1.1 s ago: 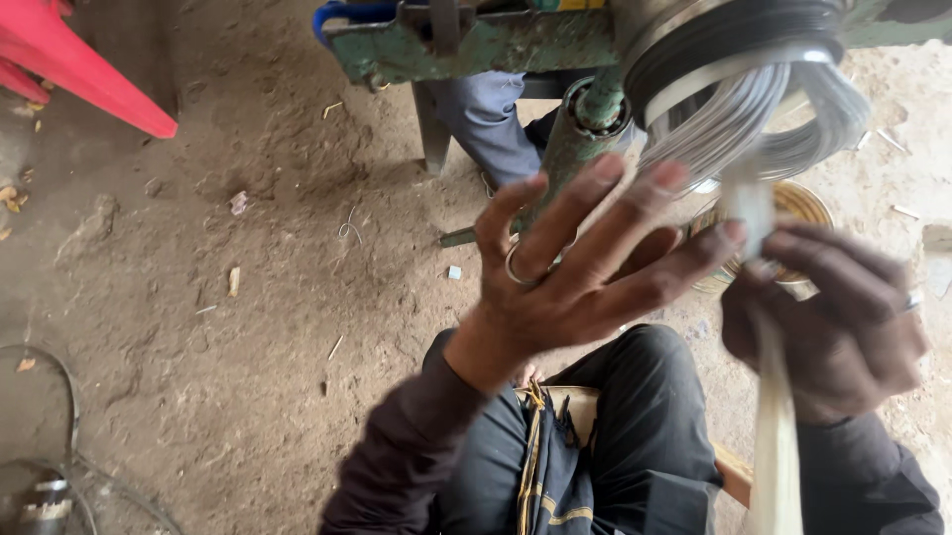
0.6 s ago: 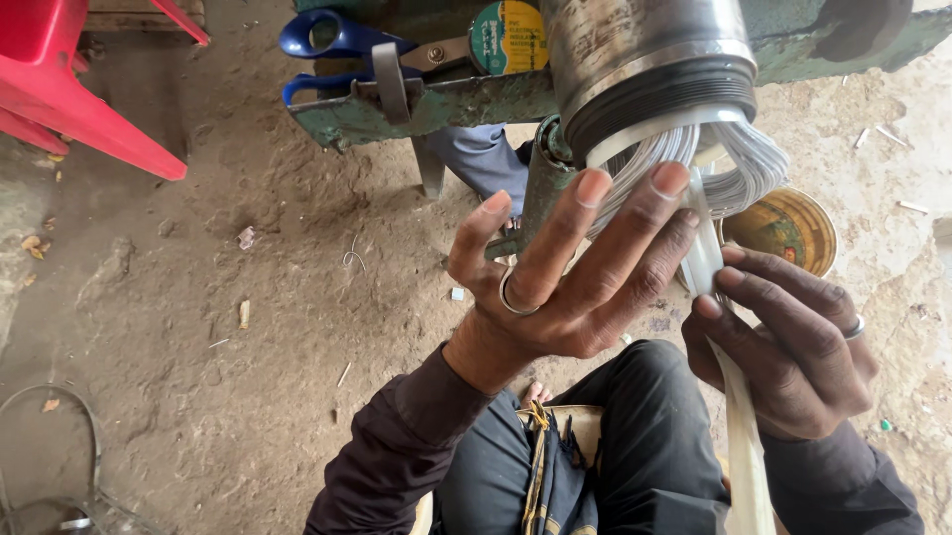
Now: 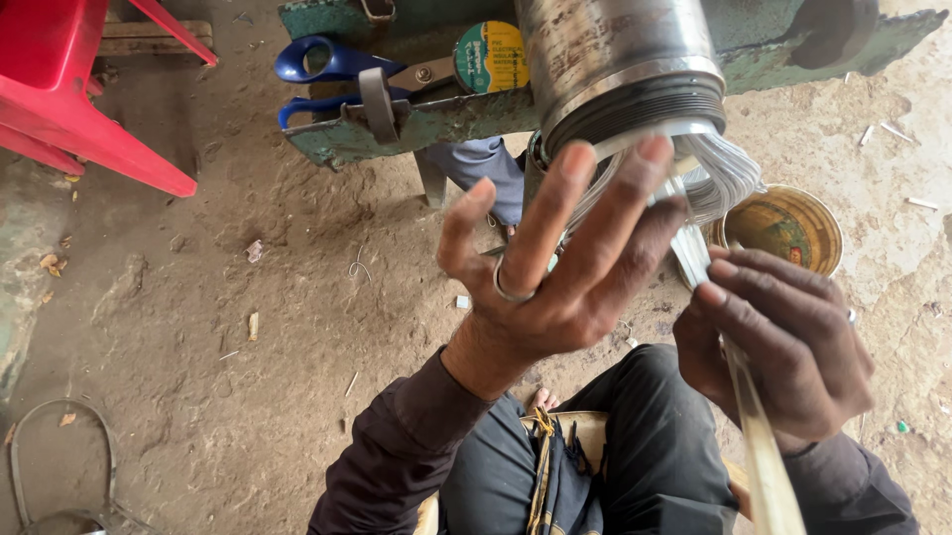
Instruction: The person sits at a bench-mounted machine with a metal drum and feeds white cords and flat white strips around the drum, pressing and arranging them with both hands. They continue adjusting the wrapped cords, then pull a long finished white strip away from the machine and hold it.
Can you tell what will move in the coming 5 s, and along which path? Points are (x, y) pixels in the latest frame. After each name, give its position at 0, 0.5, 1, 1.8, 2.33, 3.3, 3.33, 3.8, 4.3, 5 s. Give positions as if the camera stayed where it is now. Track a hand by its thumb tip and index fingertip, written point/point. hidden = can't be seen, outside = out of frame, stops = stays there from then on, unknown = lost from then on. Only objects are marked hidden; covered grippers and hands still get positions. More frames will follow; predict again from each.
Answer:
long flat whitish strip: (745, 386) (705, 366) (704, 352) (698, 337) (694, 325) (688, 319) (683, 318) (711, 303) stops
long flat cream strip: hidden hidden hidden hidden hidden hidden hidden (751, 257) (864, 237) (866, 384)
left hand: (654, 226)/(672, 188) (621, 300)/(620, 283) (688, 348)/(691, 343) (676, 240)/(708, 204) (640, 241)/(672, 186) (637, 238)/(667, 192) (631, 241)/(665, 189) (521, 282)/(536, 213) unknown
right hand: (682, 293)/(710, 288) (649, 218)/(680, 204) (704, 350)/(739, 318) (691, 314)/(734, 284) (704, 389)/(739, 355) (705, 406)/(719, 371) (703, 407)/(719, 372) (753, 297)/(795, 270) (907, 247)/(916, 239) (918, 427)/(932, 417)

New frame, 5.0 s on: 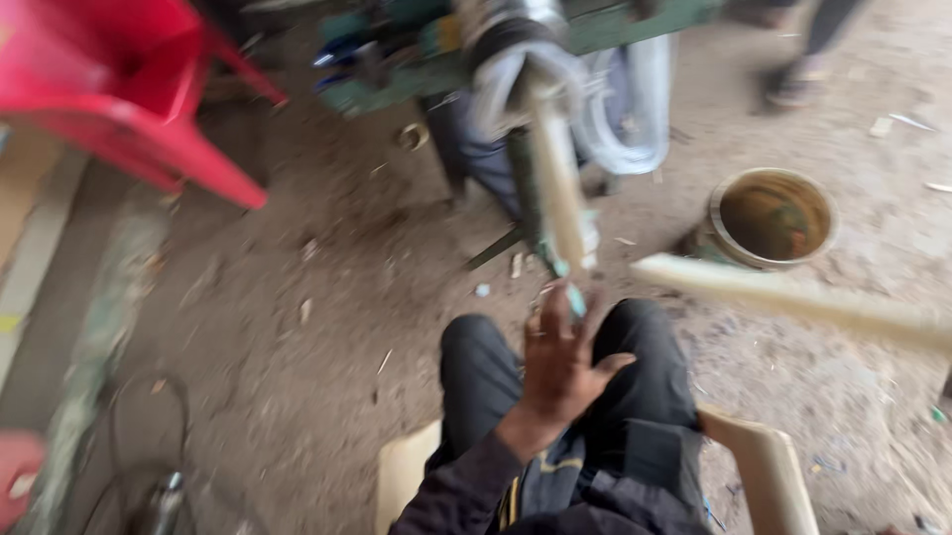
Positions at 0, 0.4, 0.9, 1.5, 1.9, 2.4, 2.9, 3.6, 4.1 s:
long flat cream strip: (803, 302) (647, 432) (625, 305) (570, 286) (565, 279) (579, 273) (560, 244) (527, 193) (528, 192)
left hand: (623, 356)/(587, 292) (577, 355)/(607, 328) (535, 174)/(535, 145) (514, 155)/(522, 119) (496, 151)/(516, 112) (494, 174)/(511, 144) (515, 190)/(511, 170) (526, 178)/(519, 153) (504, 168)/(510, 145)
right hand: (849, 334)/(861, 325) (665, 456)/(683, 428) (578, 324)/(618, 279) (535, 329)/(573, 283) (535, 321)/(570, 275) (550, 318)/(611, 241) (568, 355)/(619, 307) (642, 108)/(619, 87) outside/(464, 19)

